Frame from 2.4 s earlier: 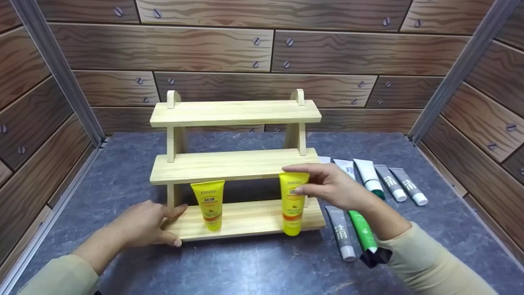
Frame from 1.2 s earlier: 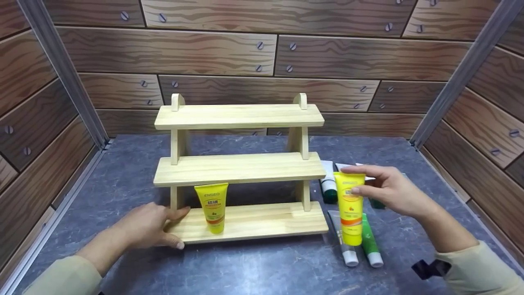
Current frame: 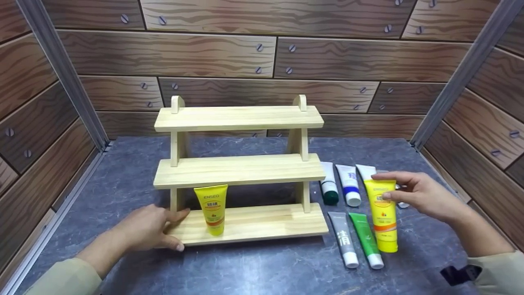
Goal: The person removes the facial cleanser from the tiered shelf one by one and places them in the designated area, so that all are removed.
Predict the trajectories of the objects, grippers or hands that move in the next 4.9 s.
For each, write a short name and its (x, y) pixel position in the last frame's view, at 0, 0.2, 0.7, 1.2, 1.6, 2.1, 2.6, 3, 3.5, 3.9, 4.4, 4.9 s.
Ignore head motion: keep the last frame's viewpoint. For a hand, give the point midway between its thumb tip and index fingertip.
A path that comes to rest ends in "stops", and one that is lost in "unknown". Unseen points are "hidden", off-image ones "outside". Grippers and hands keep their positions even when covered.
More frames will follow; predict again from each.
yellow facial cleanser tube: (384, 216) (387, 217) (393, 223) (395, 233) (397, 239) (397, 242) stops
right hand: (380, 189) (383, 190) (389, 196) (389, 204) (390, 211) (389, 215) (387, 217) (386, 218) (383, 217) (385, 218) (389, 221) (394, 221)

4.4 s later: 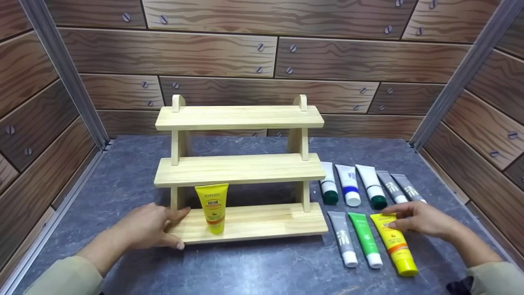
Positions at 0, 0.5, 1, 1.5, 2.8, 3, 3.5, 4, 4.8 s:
right hand: (388, 221) (393, 221) (396, 213) (371, 199) (244, 193) (231, 194) (215, 196) (216, 198) (226, 192)

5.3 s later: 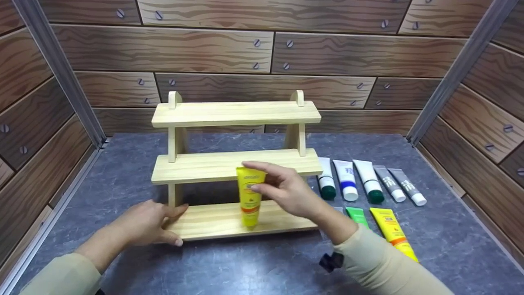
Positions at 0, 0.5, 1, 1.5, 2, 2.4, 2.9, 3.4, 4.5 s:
yellow facial cleanser tube: (251, 197) (295, 190) (339, 185) (367, 189) (390, 195) (401, 202) (407, 211) (413, 220) (418, 231)
right hand: (255, 179) (301, 171) (344, 165) (369, 165) (387, 171) (396, 177) (401, 186) (403, 194) (406, 206)

